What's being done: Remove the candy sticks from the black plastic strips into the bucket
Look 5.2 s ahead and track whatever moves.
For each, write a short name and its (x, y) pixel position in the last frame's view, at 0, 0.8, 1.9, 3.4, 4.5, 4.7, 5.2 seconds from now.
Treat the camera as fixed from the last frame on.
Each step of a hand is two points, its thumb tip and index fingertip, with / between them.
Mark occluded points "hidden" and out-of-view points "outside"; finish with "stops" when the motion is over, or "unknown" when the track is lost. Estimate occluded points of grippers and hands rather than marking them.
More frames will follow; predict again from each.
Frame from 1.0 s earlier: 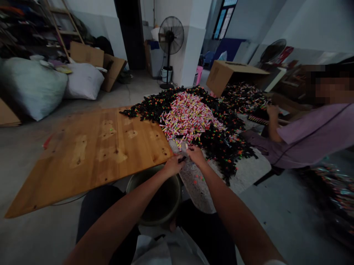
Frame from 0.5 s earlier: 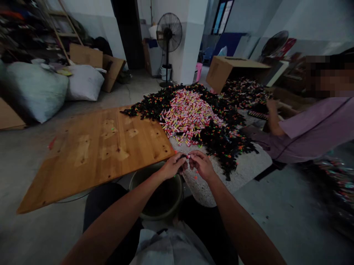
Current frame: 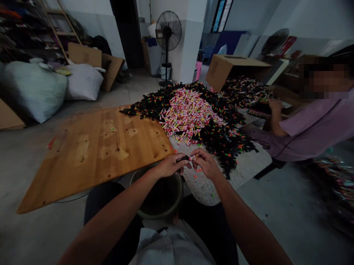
black plastic strip bunch: (183, 160) (167, 180) hidden hidden hidden hidden hidden
pink striped candy stick: (193, 158) (183, 166) hidden hidden hidden hidden hidden
black plastic strip bunch: hidden hidden (181, 153) (178, 159) (179, 161) stops
pink striped candy stick: hidden hidden (193, 155) (186, 157) (185, 162) stops
left hand: (190, 162)/(190, 165) (183, 175)/(182, 178) (182, 158)/(181, 157) (180, 161)/(178, 161) (177, 163)/(181, 163) (177, 162)/(180, 161) (177, 162)/(180, 160)
right hand: (193, 158)/(192, 157) (181, 168)/(179, 166) (191, 157)/(188, 158) (187, 156)/(187, 156) (186, 162)/(184, 161) stops

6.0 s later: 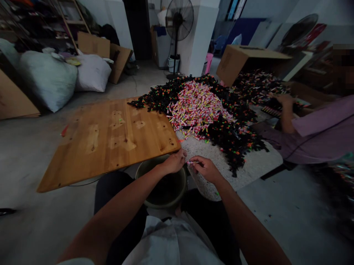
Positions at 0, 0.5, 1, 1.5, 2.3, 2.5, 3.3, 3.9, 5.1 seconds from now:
black plastic strip bunch: (184, 158) (180, 169) (171, 167) hidden hidden hidden hidden hidden hidden
pink striped candy stick: (192, 163) (190, 166) (181, 168) hidden hidden hidden hidden hidden hidden
black plastic strip bunch: hidden hidden hidden (205, 142) (185, 148) (179, 151) (179, 154) (178, 158) (167, 173)
pink striped candy stick: hidden hidden hidden hidden hidden hidden (187, 148) (187, 151) (184, 166)
left hand: (183, 158)/(186, 157) (188, 168)/(188, 170) (177, 172)/(176, 172) (179, 163)/(181, 162) (184, 154)/(186, 151) (184, 158)/(184, 154) (187, 156)/(187, 153) (186, 157)/(187, 157) (182, 169)/(183, 170)
right hand: (193, 164)/(189, 162) (192, 167)/(190, 168) (198, 154)/(198, 156) (206, 146)/(209, 142) (197, 140)/(195, 139) (194, 138)/(194, 138) (189, 148)/(188, 148) (188, 153)/(185, 151) (186, 167)/(183, 165)

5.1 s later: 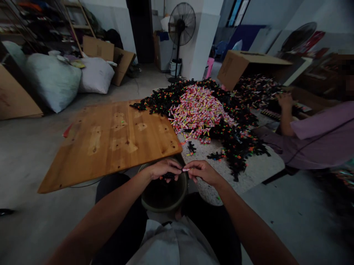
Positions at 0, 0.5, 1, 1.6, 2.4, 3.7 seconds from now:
black plastic strip bunch: (191, 148) (192, 146) (189, 150) (180, 151) (183, 151) (172, 174)
pink striped candy stick: hidden hidden hidden (190, 151) (190, 149) (179, 178)
left hand: (184, 172)/(184, 173) (177, 166)/(179, 165) (190, 144)/(189, 147) (183, 151)/(185, 147) (188, 153)/(189, 153) (169, 178)/(167, 179)
right hand: (188, 170)/(184, 168) (191, 149)/(195, 149) (190, 154)/(189, 149) (189, 153)/(191, 155) (193, 150)/(190, 149) (222, 159)/(221, 157)

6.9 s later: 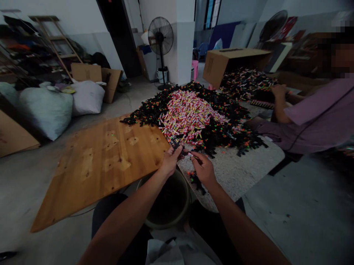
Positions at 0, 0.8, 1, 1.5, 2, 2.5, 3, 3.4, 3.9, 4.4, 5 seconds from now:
black plastic strip bunch: (176, 146) (179, 149) (178, 151) (179, 154) (175, 157) hidden hidden hidden hidden hidden hidden
pink striped candy stick: (191, 155) (192, 157) (191, 160) (192, 166) (186, 171) hidden hidden hidden hidden hidden hidden
black plastic strip bunch: (197, 183) (197, 183) (197, 183) (197, 183) (197, 183) (197, 183) (201, 182) (208, 189) (211, 174) (213, 173) (209, 178)
pink striped candy stick: hidden hidden hidden hidden hidden hidden (194, 144) (222, 180) (223, 184) (224, 176) (219, 178)
left hand: (182, 147)/(183, 146) (186, 149)/(186, 150) (184, 150)/(184, 151) (187, 155)/(187, 154) (181, 160)/(183, 160) (177, 177)/(176, 175) (199, 188)/(206, 180) (206, 192)/(211, 186) (208, 180)/(212, 172) (218, 177)/(220, 173) (213, 182)/(217, 180)
right hand: (192, 158)/(190, 153) (192, 161)/(191, 155) (191, 162)/(189, 158) (192, 167)/(191, 162) (188, 176)/(185, 170) (184, 149)/(181, 148) (195, 146)/(196, 144) (224, 181)/(223, 179) (227, 185)/(225, 184) (227, 176)/(226, 175) (222, 176)/(221, 178)

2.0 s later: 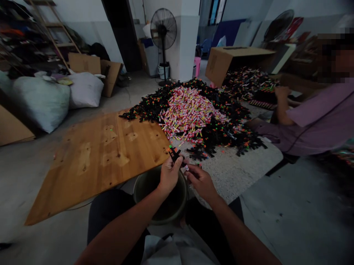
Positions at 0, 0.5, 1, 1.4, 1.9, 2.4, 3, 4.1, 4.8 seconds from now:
black plastic strip bunch: (196, 179) (196, 179) (200, 180) (207, 187) (210, 173) (213, 171) (208, 176) (144, 163) (151, 157)
pink striped candy stick: hidden hidden (194, 141) (220, 179) (222, 183) (223, 175) (218, 177) (135, 142) (150, 139)
left hand: (181, 157)/(183, 157) (176, 174)/(175, 172) (197, 185)/(205, 178) (204, 190)/(209, 184) (207, 178)/(211, 170) (218, 175)/(219, 171) (212, 180)/(216, 178) (141, 149)/(143, 154) (160, 149)/(157, 149)
right hand: (187, 173)/(184, 168) (184, 146)/(180, 145) (195, 144)/(196, 141) (223, 180)/(222, 178) (226, 184)/(224, 182) (226, 175)/(225, 174) (221, 175)/(220, 177) (185, 138)/(188, 138) (168, 172)/(169, 171)

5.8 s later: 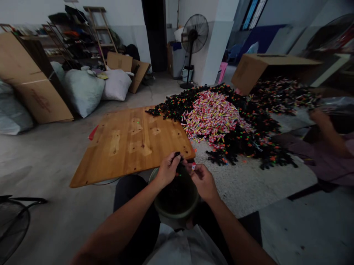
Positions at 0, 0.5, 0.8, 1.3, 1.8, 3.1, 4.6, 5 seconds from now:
black plastic strip bunch: (180, 163) (186, 165) (186, 167) (178, 184) (170, 187) hidden hidden hidden
pink striped candy stick: (194, 167) (196, 162) (197, 164) (193, 173) (185, 176) hidden hidden hidden
black plastic strip bunch: hidden hidden hidden hidden hidden (203, 159) (198, 142) (205, 158)
pink striped candy stick: hidden hidden hidden hidden hidden hidden (209, 134) (214, 148)
left hand: (183, 156)/(185, 158) (191, 166)/(194, 164) (192, 169)/(196, 169) (193, 178)/(194, 182) (184, 182)/(182, 186) (201, 164)/(204, 162) (196, 137)/(197, 138) (211, 150)/(211, 152)
right hand: (189, 172)/(192, 171) (201, 164)/(197, 162) (202, 167)/(199, 163) (197, 170)/(193, 167) (187, 175)/(184, 173) (207, 158)/(207, 157) (209, 133)/(209, 134) (217, 149)/(213, 147)

